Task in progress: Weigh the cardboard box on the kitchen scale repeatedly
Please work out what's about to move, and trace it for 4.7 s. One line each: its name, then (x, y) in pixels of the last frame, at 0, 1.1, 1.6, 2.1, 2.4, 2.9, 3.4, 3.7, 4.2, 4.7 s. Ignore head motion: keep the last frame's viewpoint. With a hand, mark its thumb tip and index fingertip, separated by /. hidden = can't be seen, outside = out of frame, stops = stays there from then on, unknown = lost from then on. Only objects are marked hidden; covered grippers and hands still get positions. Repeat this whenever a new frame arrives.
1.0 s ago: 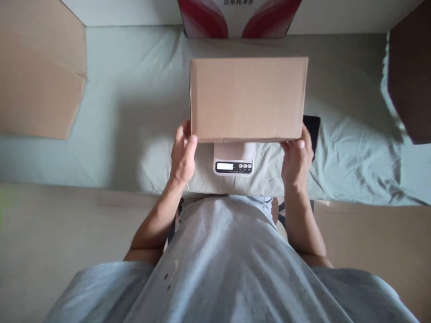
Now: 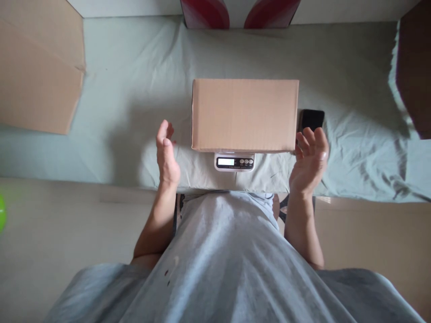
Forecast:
small brown cardboard box: (245, 115) (264, 48) (245, 71) (245, 71) (245, 71) (245, 71) (260, 60) (249, 108) (244, 115) (244, 115)
left hand: (164, 142)/(166, 121) (197, 86)/(191, 65) (199, 87)/(198, 78) (185, 102)/(190, 97) (185, 99)/(188, 97) (190, 94)/(194, 92) (191, 105)/(191, 86) (195, 145)/(192, 127) (192, 148)/(192, 132) (174, 142)/(177, 125)
right hand: (323, 153)/(318, 130) (323, 94)/(318, 70) unknown

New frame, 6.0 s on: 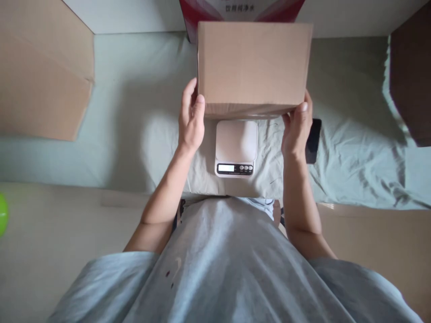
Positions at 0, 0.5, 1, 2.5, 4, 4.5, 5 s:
small brown cardboard box: (253, 68) (245, 82) (245, 82) (248, 122) (245, 125) (260, 62) (245, 82)
left hand: (201, 96)/(199, 79) (201, 98)/(200, 88) (188, 111)/(190, 106) (199, 153)/(196, 135) (183, 151)/(187, 134) (198, 100)/(194, 80) (203, 97)/(201, 87)

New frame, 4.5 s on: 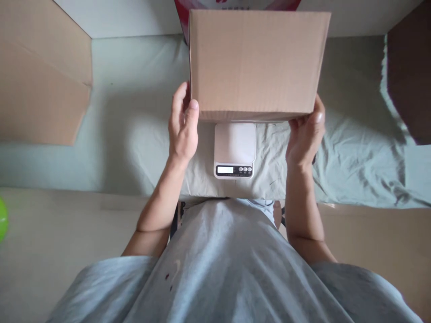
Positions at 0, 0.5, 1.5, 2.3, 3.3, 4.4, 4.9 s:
small brown cardboard box: (257, 65) (243, 84) (243, 84) (251, 96) (244, 127) (246, 125) (253, 67)
left hand: (195, 104)/(191, 83) (201, 100)/(199, 90) (187, 108)/(189, 104) (188, 136)/(189, 117) (172, 154)/(174, 136) (196, 157)/(194, 139) (201, 101)/(197, 83)

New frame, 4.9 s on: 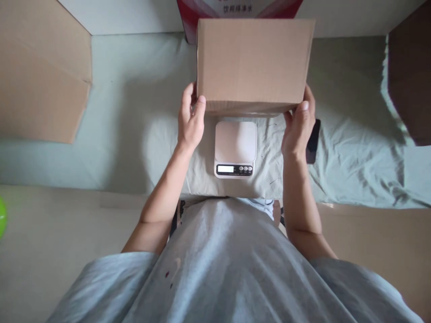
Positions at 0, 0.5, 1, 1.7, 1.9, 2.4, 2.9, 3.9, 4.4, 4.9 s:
small brown cardboard box: (254, 66) (245, 83) (244, 84) (244, 88) (247, 82) (249, 125) (246, 130) (249, 122) (250, 75) (244, 85)
left hand: (202, 99)/(198, 82) (199, 104)/(198, 96) (195, 115)/(195, 111) (203, 124)/(200, 102) (205, 123)/(207, 100) (199, 162)/(197, 137) (200, 165)/(199, 143) (201, 165)/(198, 138) (206, 125)/(207, 97) (204, 126)/(197, 100)

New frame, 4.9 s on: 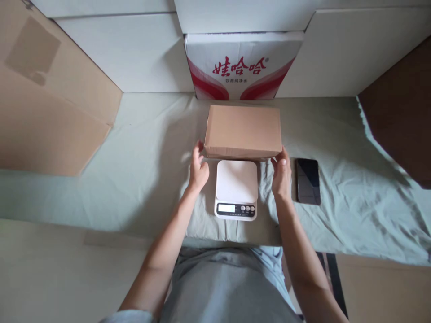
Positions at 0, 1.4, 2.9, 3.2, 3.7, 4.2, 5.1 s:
small brown cardboard box: (243, 132) (251, 127) (246, 167) (246, 167) (247, 161) (249, 125) (244, 132)
left hand: (206, 164)/(201, 142) (210, 165)/(209, 142) (194, 209)/(185, 187) (196, 210)/(187, 187) (203, 201)/(193, 178) (211, 158)/(201, 137) (202, 169)/(196, 151)
right hand: (286, 161)/(283, 147) (292, 160)/(283, 143) (304, 216)/(299, 192) (305, 215)/(299, 192) (298, 211)/(298, 179) (282, 165)/(290, 141) (275, 169)/(278, 157)

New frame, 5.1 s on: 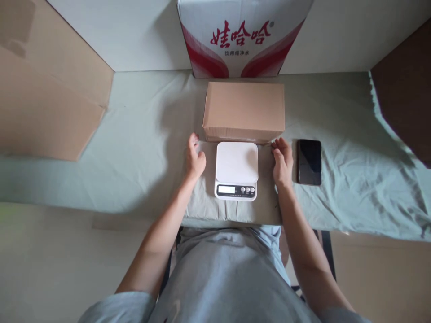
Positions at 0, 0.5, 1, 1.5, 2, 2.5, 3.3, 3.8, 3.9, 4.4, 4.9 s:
small brown cardboard box: (244, 111) (244, 111) (246, 110) (251, 138) (246, 149) (244, 149) (245, 149) (259, 97) (254, 94) (245, 111) (244, 111)
right hand: (277, 150)/(280, 139) (277, 150)/(280, 139) (271, 143)/(274, 126) (278, 188)/(288, 165) (272, 195)/(283, 173) (279, 194)/(298, 171) (282, 194)/(298, 170) (287, 153)/(307, 122) (282, 143)/(300, 114) (268, 142)/(279, 120) (271, 148)/(281, 130)

